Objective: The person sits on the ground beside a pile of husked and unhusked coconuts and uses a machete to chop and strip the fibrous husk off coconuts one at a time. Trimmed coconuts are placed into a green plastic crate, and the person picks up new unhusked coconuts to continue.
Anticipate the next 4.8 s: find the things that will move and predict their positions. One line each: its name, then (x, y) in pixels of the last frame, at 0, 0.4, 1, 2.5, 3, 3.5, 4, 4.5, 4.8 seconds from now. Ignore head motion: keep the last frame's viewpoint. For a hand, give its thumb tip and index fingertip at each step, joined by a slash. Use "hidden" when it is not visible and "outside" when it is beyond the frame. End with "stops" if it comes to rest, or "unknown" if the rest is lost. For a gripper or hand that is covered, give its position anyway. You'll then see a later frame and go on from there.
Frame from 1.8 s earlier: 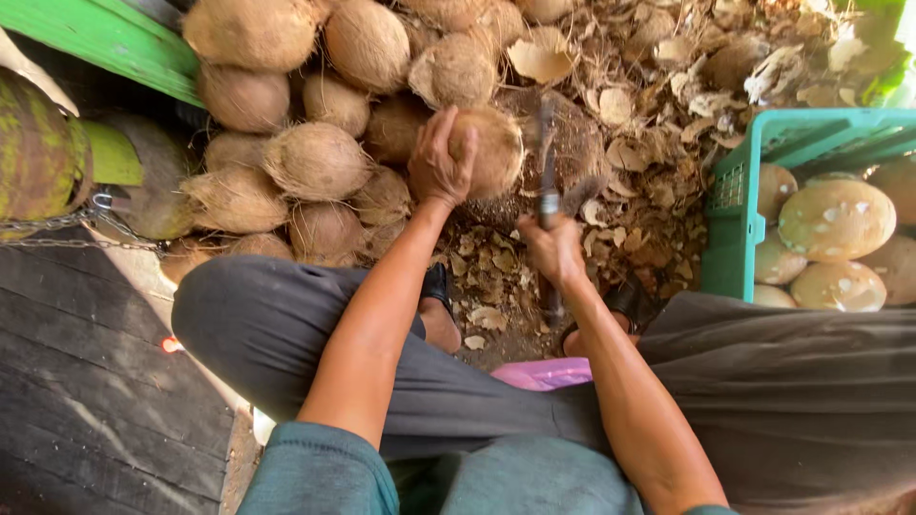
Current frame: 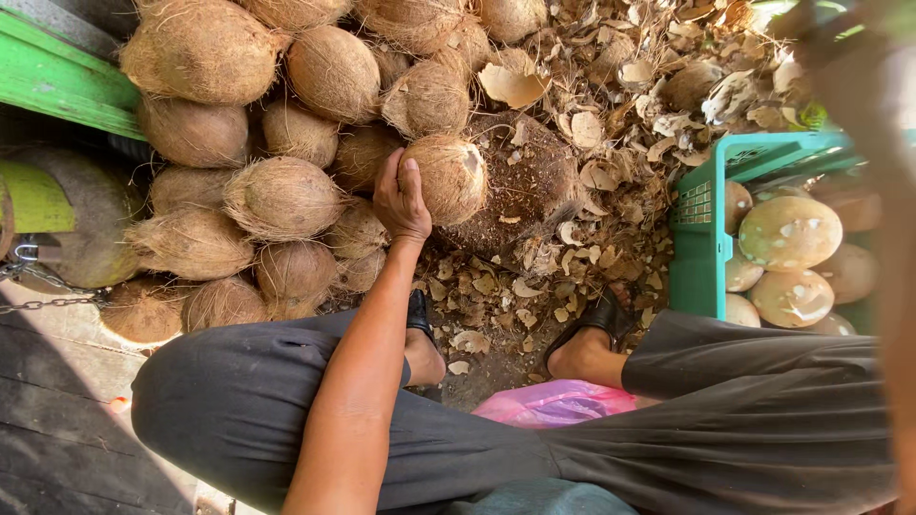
machete with wooden handle: hidden hidden (590, 207) (695, 155) (688, 164) (598, 189) (536, 225) (627, 195) (631, 167)
brown fibrous coconut: (442, 179) (442, 172) (459, 171) (475, 162) (477, 164) (474, 169) (476, 169) (486, 167) (483, 163)
left hand: (408, 159)/(401, 146) (419, 155)/(393, 132) (498, 160)/(452, 92) (447, 120)/(439, 139) (456, 126)/(439, 141) (476, 143)/(446, 128) (490, 141)/(452, 125) (486, 132)/(463, 122) (489, 133)/(465, 119)

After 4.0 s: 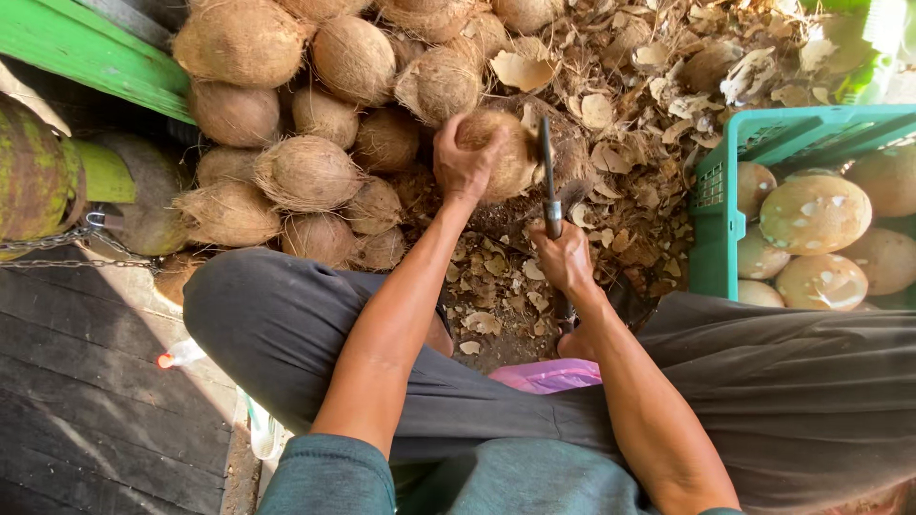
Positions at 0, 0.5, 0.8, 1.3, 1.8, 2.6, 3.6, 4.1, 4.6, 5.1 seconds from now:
machete with wooden handle: (552, 212) (637, 170) (640, 141) (557, 211) (554, 201) (544, 210) (613, 159) (577, 163) (562, 183) (559, 183)
brown fibrous coconut: (492, 154) (503, 154) (499, 149) (489, 158) (483, 156) (482, 152) (484, 168) (483, 172) (475, 182) (454, 189)
strip of coconut husk fibre: hidden hidden hidden hidden hidden hidden (535, 163) (534, 172) (525, 192) (495, 222)
left hand: (505, 126)/(470, 114) (502, 119)/(482, 111) (504, 118)/(483, 107) (510, 124)/(464, 109) (506, 142)/(476, 113) (500, 131)/(464, 106) (468, 136)/(450, 138) (471, 133)/(450, 128) (475, 158)/(458, 135) (440, 169)/(418, 138)
right hand: (537, 228)/(546, 242) (583, 189)/(584, 199) (584, 182)/(591, 203) (541, 219)/(550, 227) (543, 214)/(544, 229) (531, 227)/(537, 230) (567, 185)/(570, 207) (562, 181)/(570, 189) (538, 180)/(552, 171) (488, 229)/(484, 219)

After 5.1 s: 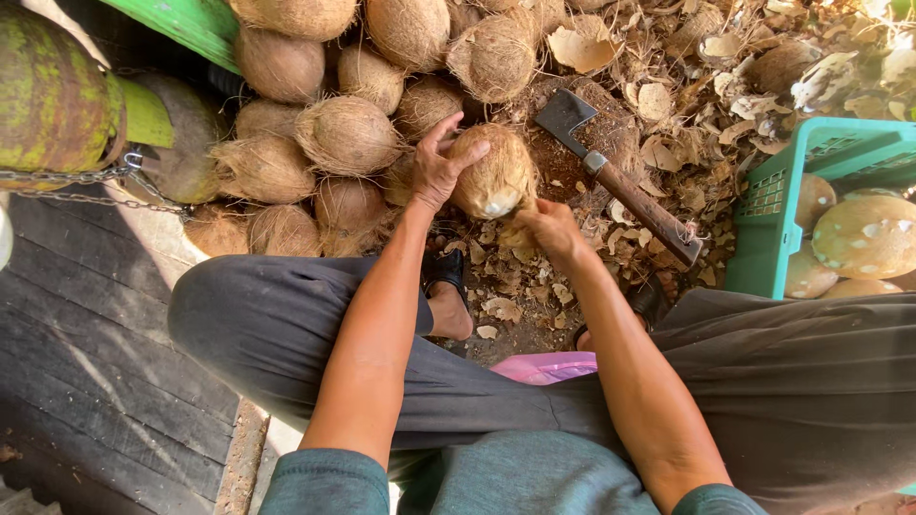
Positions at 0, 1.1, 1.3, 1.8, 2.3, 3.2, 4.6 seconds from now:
machete with wooden handle: (607, 172) (607, 172) (607, 172) (607, 172) (607, 172) (749, 104) (622, 174)
brown fibrous coconut: (490, 170) (471, 140) (455, 141) (462, 134) (513, 140) (521, 146) (523, 145)
strip of coconut husk fibre: (527, 209) (531, 213) (633, 220) (574, 236) hidden hidden hidden
left hand: (479, 147)/(458, 113) (501, 123)/(471, 94) (485, 109)/(454, 113) (499, 146)/(451, 78) (536, 123)/(492, 106) (509, 93)/(502, 125) (511, 96)/(502, 134)
right hand: (519, 214)/(515, 204) (541, 237)/(543, 247) (614, 233)/(615, 232) (592, 257)/(593, 234) outside (697, 140)/(708, 135) (585, 192)/(588, 203)

